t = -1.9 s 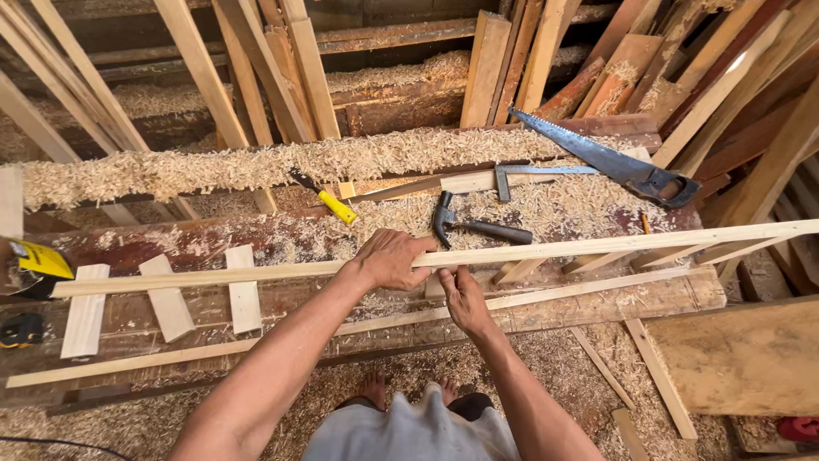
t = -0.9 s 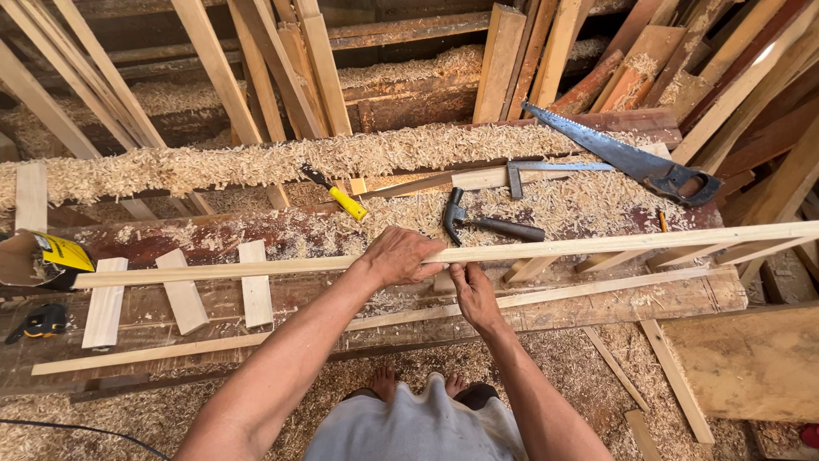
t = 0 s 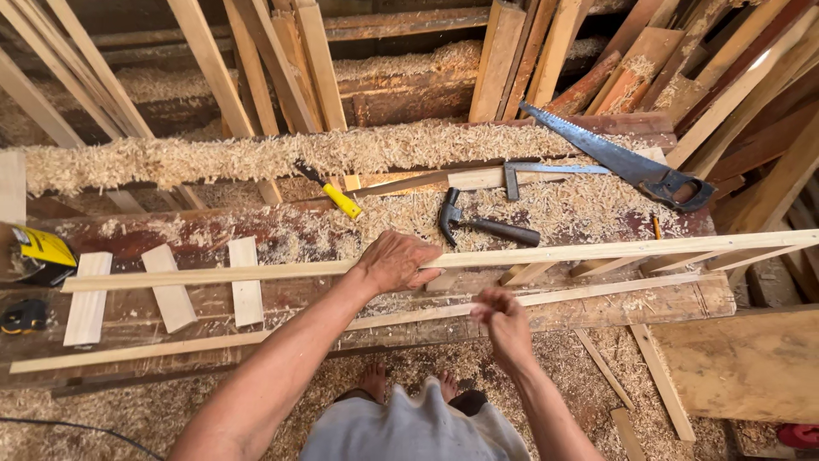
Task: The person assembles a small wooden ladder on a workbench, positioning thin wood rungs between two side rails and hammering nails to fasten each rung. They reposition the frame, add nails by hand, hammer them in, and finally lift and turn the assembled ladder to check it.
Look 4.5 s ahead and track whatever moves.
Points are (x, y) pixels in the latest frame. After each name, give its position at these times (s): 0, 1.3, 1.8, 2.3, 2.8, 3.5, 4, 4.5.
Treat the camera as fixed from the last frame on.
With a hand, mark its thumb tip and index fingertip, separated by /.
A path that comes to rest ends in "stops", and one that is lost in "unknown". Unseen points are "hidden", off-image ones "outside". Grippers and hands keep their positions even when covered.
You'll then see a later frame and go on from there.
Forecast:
claw hammer: (481, 225) (481, 225) (481, 225) (479, 224) (473, 202) (482, 282) (498, 278) (492, 281)
left hand: (439, 268)/(423, 262) (445, 252)/(444, 216) (443, 260)/(450, 258) (431, 259)/(442, 262) (433, 256)/(442, 259) (444, 256)/(450, 256) (446, 252)/(450, 256) (431, 266)/(421, 264)
right hand: (486, 302)/(487, 290) (457, 235)/(464, 211) (498, 227)/(480, 212) (485, 243)/(489, 222) (472, 201)/(485, 213) (485, 297)/(486, 266) (499, 296)/(499, 274) (493, 297)/(504, 273)

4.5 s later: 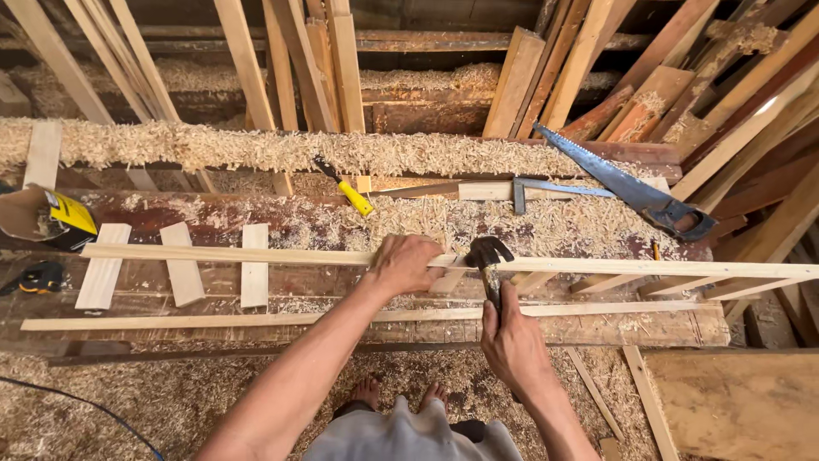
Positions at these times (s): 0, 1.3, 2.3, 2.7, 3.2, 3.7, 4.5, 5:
wooden ladder frame (long rail with rungs): (480, 262) (477, 266) (445, 263) (401, 276) (409, 303) (483, 281) (485, 263) (479, 262)
claw hammer: (493, 286) (502, 264) (419, 226) (426, 241) stops
short wooden rung: (255, 265) (255, 265) (255, 265) (255, 265) (268, 231) (422, 270) (370, 282) (363, 281)
left hand: (434, 271)/(425, 268) (453, 278)/(430, 275) (345, 278)/(320, 268) (335, 287)/(318, 280) (330, 298)/(326, 301) (380, 293)/(361, 286) (350, 275)/(349, 265) (362, 267)/(347, 264)
right hand: (492, 303)/(504, 283) (494, 288)/(501, 272) (442, 239)/(442, 230) (305, 238)/(296, 232) (256, 226)/(244, 209) (427, 278)/(435, 265) (374, 271)/(372, 270) (376, 268)/(375, 266)

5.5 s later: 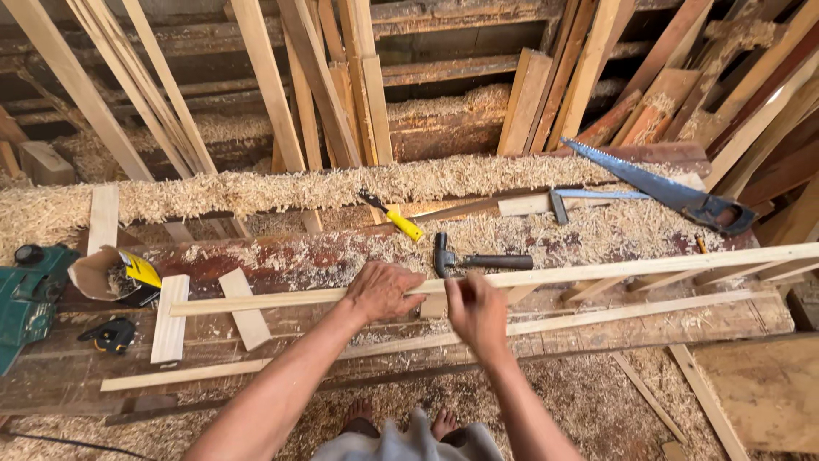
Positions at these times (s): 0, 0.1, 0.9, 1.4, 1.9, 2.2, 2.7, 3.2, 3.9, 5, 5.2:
wooden ladder frame (long rail with rungs): (550, 275) (549, 276) (547, 277) (547, 277) (533, 279) (524, 286) (525, 278) (539, 270) (539, 269) (539, 276) (542, 277)
claw hammer: (476, 260) (476, 260) (476, 260) (476, 260) (476, 260) (466, 268) (475, 219) (469, 289) (478, 297) (560, 281) (466, 303)
left hand: (424, 295)/(417, 288) (423, 295)/(416, 286) (412, 226)/(423, 205) (432, 252)/(433, 253) (437, 286)/(438, 288) (434, 288)/(440, 294) (433, 281)/(437, 283) (434, 275)/(436, 278) (436, 281)/(438, 271) (435, 295)/(420, 293) (434, 293)/(419, 292)
right hand: (449, 281)/(455, 287) (439, 257)/(442, 263) (423, 256)/(421, 255) (440, 246)/(439, 248) (461, 233)/(450, 232) (477, 277)/(476, 266) (473, 227)/(474, 228) (463, 300)/(465, 295) (476, 301)/(479, 301) (499, 296)/(496, 283) (469, 315)/(466, 319)

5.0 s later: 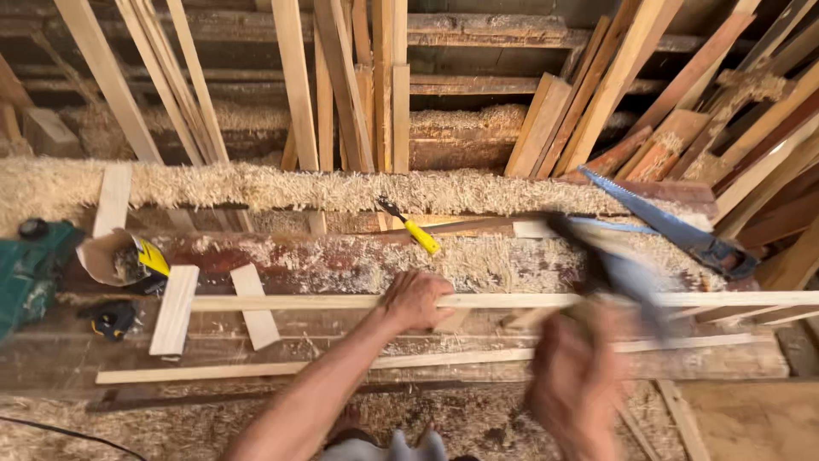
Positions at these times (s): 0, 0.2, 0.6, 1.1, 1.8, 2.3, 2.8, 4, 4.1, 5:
wooden ladder frame (long rail with rungs): (553, 301) (557, 302) (553, 303) (533, 310) (521, 331) (425, 369) (535, 311) (558, 300) stops
claw hammer: (595, 314) (492, 325) (487, 323) (484, 269) (369, 270) (378, 274) stops
short wooden rung: (255, 306) (255, 306) (255, 306) (255, 306) (255, 306) (256, 305) (342, 195) (371, 327) stops
left hand: (447, 309)/(432, 306) (446, 307)/(432, 305) (447, 313)/(441, 310) (395, 326)/(365, 320) (347, 342)/(321, 340) (334, 362)/(322, 352) (333, 323)/(319, 322) (370, 312)/(356, 305) stops
right hand: (524, 320)/(520, 306) (488, 336)/(483, 338) (486, 336)/(490, 333) (481, 271)/(487, 277) (392, 280)/(386, 275) (254, 323)/(244, 305) (351, 204)/(359, 191) (386, 313)/(391, 308) stops

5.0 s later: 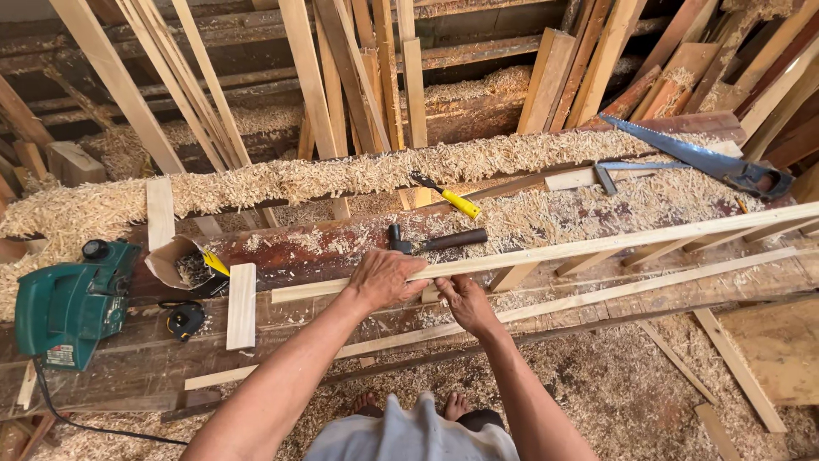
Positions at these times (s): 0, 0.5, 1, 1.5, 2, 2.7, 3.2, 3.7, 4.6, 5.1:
wooden ladder frame (long rail with rungs): (608, 242) (602, 245) (595, 250) (595, 250) (595, 250) (595, 250) (590, 257) (576, 274) (599, 240) (600, 238)
claw hammer: (431, 243) (431, 243) (431, 243) (431, 243) (431, 243) (431, 243) (431, 243) (425, 253) (468, 270) (480, 280)
left hand: (425, 282)/(407, 277) (425, 281)/(414, 268) (416, 222)/(422, 218) (420, 222)/(432, 233) (433, 242)/(436, 238) (439, 244)/(440, 239) (437, 273)/(441, 271) (431, 277)/(441, 282) (438, 253)/(440, 265) (440, 263)/(443, 258)
right hand: (439, 280)/(439, 276) (425, 228)/(426, 234) (418, 244)/(418, 246) (425, 239)/(424, 241) (448, 224)/(446, 231) (447, 230)/(446, 234) (470, 218)/(453, 209) (431, 259)/(427, 256) (464, 273)/(467, 261) (478, 285)/(480, 290)

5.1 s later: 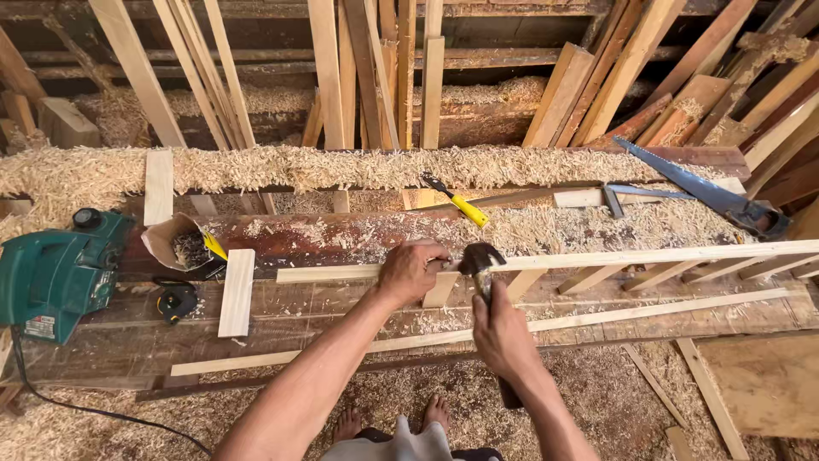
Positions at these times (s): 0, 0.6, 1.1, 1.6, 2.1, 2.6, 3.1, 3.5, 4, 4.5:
wooden ladder frame (long rail with rungs): (601, 259) (596, 264) (599, 266) (601, 267) (595, 265) (590, 264) (562, 269) (554, 276) (448, 312) (427, 331)
claw hammer: (486, 292) (500, 281) (531, 270) (537, 287) (488, 290) (489, 278) (448, 240) (379, 240) stops
short wooden rung: (589, 278) (588, 280) (599, 279) (604, 279) (589, 281) (587, 280) (521, 288) hidden hidden hidden
short wooden rung: (237, 293) (237, 293) (237, 293) (237, 293) (237, 293) (237, 293) (237, 293) (237, 293) (237, 293) (285, 261)
left hand: (444, 269)/(447, 265) (437, 281)/(417, 281) (444, 283)/(429, 283) (447, 286)/(428, 283) (431, 289)/(446, 275) (429, 295)/(441, 272) (412, 262)/(394, 272) (362, 298)/(348, 295) (362, 318)/(339, 321) (371, 334)/(353, 319)
right hand: (483, 297)/(484, 302) (495, 296)/(493, 285) (510, 296)/(501, 310) (514, 298)/(513, 284) (483, 297)/(486, 296) (472, 283)/(483, 276) (434, 238)/(442, 237) (384, 248)/(387, 251) (288, 274)/(257, 263) (273, 265)/(264, 255)

